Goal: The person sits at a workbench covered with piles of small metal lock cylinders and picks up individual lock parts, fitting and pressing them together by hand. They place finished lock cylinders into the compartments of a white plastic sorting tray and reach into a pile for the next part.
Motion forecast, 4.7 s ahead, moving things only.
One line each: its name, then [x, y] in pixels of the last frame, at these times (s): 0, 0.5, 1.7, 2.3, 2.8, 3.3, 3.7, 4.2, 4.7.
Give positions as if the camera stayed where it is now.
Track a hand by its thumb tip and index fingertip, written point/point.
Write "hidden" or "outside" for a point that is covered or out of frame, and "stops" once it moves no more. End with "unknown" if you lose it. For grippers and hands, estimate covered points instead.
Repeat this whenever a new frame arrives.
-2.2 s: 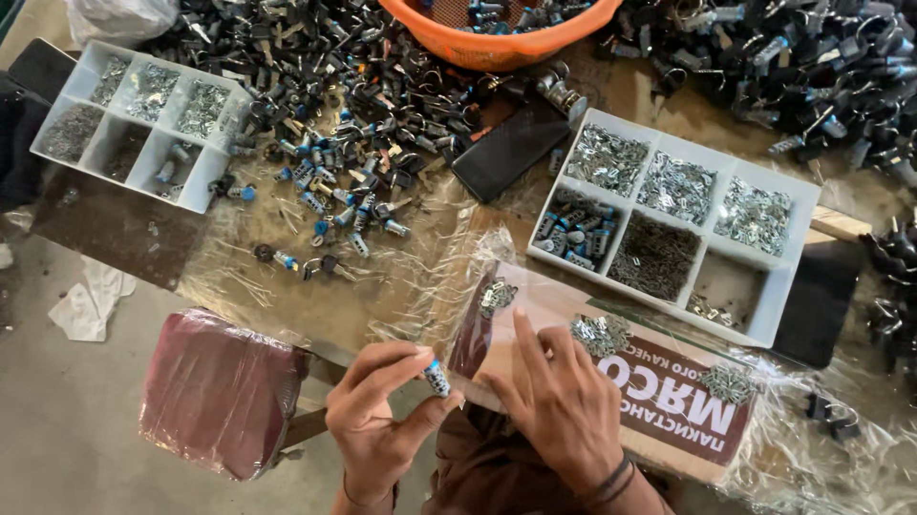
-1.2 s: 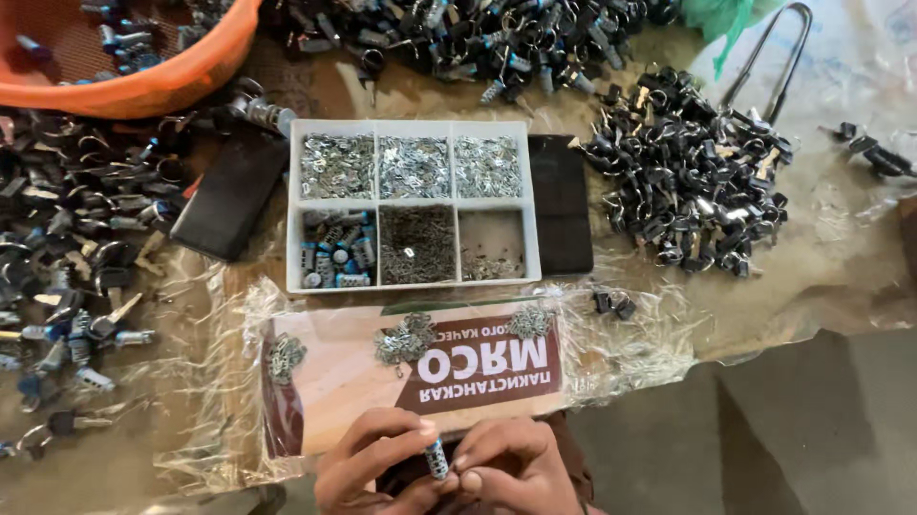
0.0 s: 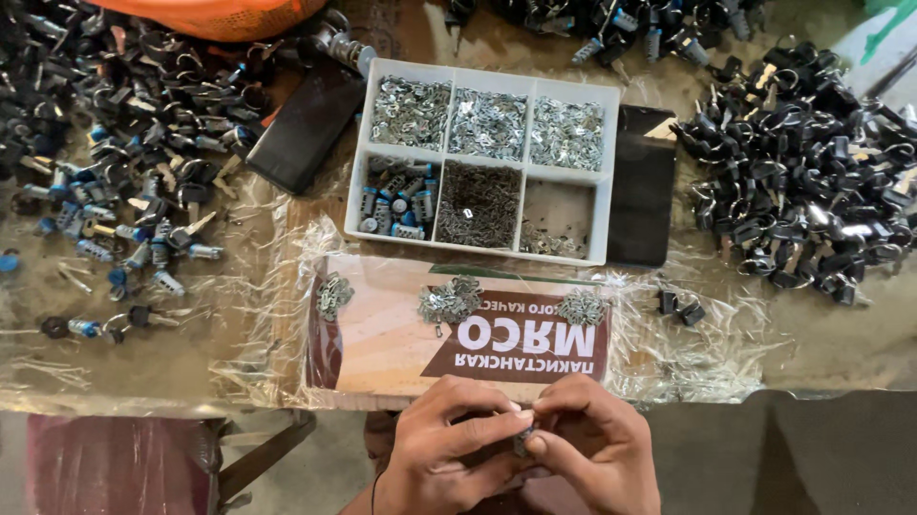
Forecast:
silver lock cylinder with blue cap: [523, 439] [517, 425] [530, 426] [523, 419] [525, 423] [528, 427] [525, 417] [532, 430] [531, 435]
left hand: [526, 457]/[523, 420] [520, 447]/[515, 401] [531, 446]/[530, 402] [520, 445]/[519, 396] [520, 445]/[520, 398] [524, 449]/[525, 398] [520, 429]/[527, 390] [531, 439]/[536, 402] [532, 460]/[527, 414]
right hand: [541, 443]/[542, 421] [536, 386]/[577, 333] [584, 417]/[589, 406] [550, 447]/[557, 428] [548, 434]/[553, 426] [544, 422]/[566, 422] [553, 415]/[572, 395] [541, 418]/[542, 412] [548, 427]/[548, 398]

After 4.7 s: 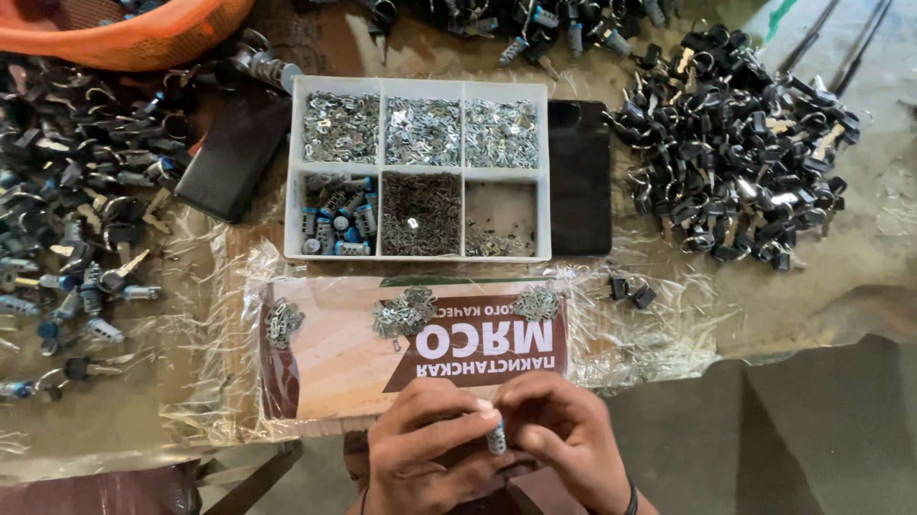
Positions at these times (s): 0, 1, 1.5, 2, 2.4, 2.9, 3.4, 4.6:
silver lock cylinder with blue cap: [496, 435] [481, 419] [497, 424] [493, 426] [501, 428] [506, 444] [299, 422] [410, 429]
left hand: [501, 459]/[489, 415] [491, 440]/[476, 398] [498, 444]/[494, 402] [495, 439]/[487, 400] [503, 443]/[498, 404] [511, 466]/[503, 426] [329, 434]/[280, 407] [421, 452]/[399, 410]
right hand: [515, 423]/[514, 395] [520, 412]/[528, 371] [527, 428]/[539, 412] [522, 438]/[519, 423] [516, 427]/[522, 418] [523, 449]/[520, 422] [370, 411]/[368, 362] [445, 407]/[449, 402]

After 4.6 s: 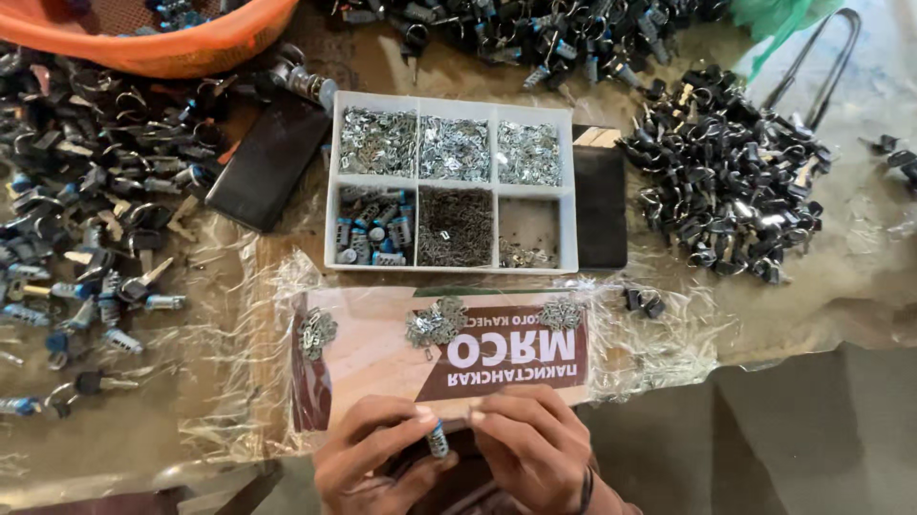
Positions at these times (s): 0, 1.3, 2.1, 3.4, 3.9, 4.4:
silver lock cylinder with blue cap: [437, 439] [445, 426] [466, 430] [434, 420] [439, 421] [476, 436]
left hand: [447, 462]/[428, 421] [455, 448]/[434, 410] [475, 454]/[457, 411] [443, 442]/[422, 401] [449, 442]/[426, 403] [487, 460]/[468, 415]
right hand: [473, 416]/[481, 411] [458, 416]/[462, 378] [497, 431]/[507, 421] [442, 397]/[451, 347] [463, 426]/[467, 373] [518, 436]/[517, 418]

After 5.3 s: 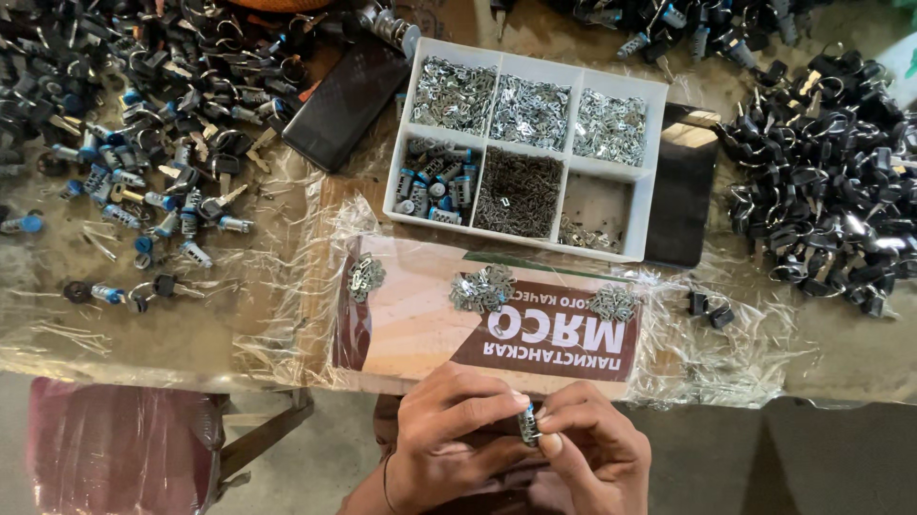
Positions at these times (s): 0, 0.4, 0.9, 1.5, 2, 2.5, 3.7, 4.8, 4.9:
silver lock cylinder with blue cap: [527, 423] [534, 428] [581, 418] [548, 385] [543, 405] [525, 397] hidden hidden hidden
black-headed keys on a ring: [709, 310] [709, 310] [709, 310] [696, 347] [594, 411] [552, 403] hidden hidden hidden
left hand: [530, 442]/[516, 400] [537, 442]/[529, 403] [566, 434]/[581, 407] [544, 398]/[549, 369] [533, 414]/[542, 398] [523, 409]/[505, 385] [468, 339]/[443, 304] [490, 285]/[485, 274] [514, 297]/[506, 290]
right hand: [547, 436]/[544, 429] [551, 440]/[548, 430] [575, 424]/[581, 407] [685, 350]/[701, 329] [592, 415]/[598, 402] [550, 404]/[552, 384] [483, 401]/[502, 363] [528, 294]/[529, 261] [529, 280]/[524, 257]

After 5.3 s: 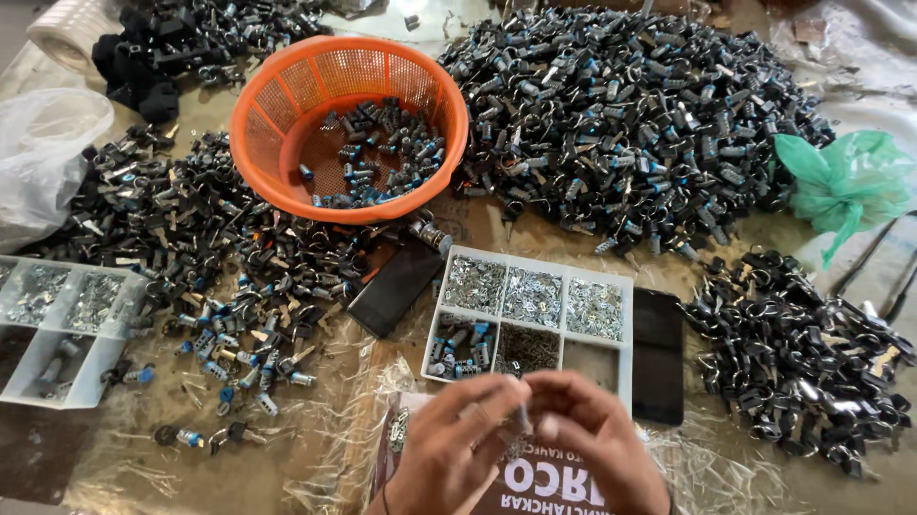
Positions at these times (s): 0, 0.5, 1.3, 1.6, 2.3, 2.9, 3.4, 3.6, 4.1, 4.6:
silver lock cylinder with blue cap: [520, 415] [509, 362] [512, 378] stops
left hand: [518, 424]/[519, 386] [511, 379]/[508, 336] [525, 390]/[519, 353] stops
right hand: [542, 426]/[527, 381] [536, 361]/[539, 350] [534, 372]/[531, 371] [547, 369]/[540, 371] [539, 364]/[548, 348] [537, 378]/[537, 376] [549, 366]/[547, 369] [549, 375]/[548, 366] [548, 384]/[550, 369] [540, 356]/[548, 337]

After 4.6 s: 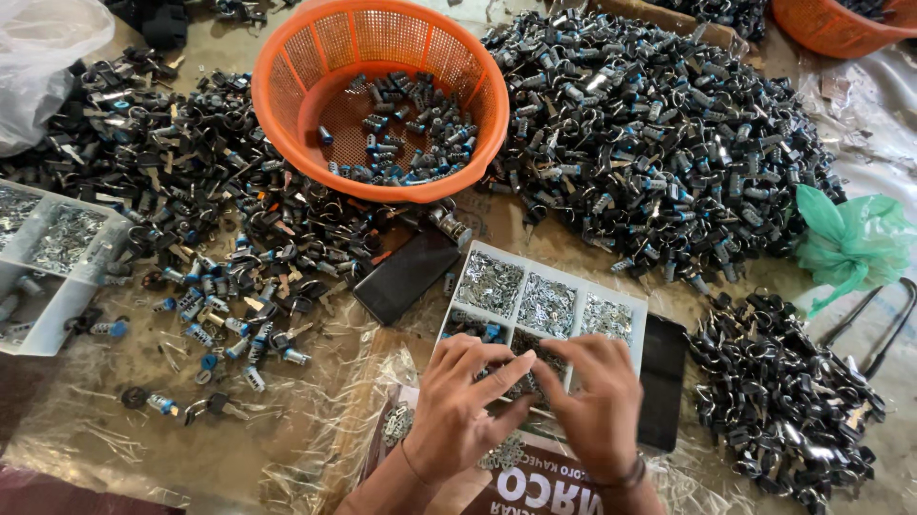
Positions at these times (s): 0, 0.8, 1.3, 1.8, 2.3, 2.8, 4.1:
left hand: [525, 401]/[530, 356] [522, 398]/[523, 357] [523, 399]/[529, 359] [524, 394]/[527, 355] [525, 400]/[524, 360] [527, 401]/[522, 360] [508, 385]/[499, 350]
right hand: [541, 366]/[553, 348] [537, 379]/[538, 371] [545, 371]/[551, 360] [549, 367]/[553, 358] [541, 371]/[537, 373] [578, 370]/[578, 362] [847, 348]/[863, 337]

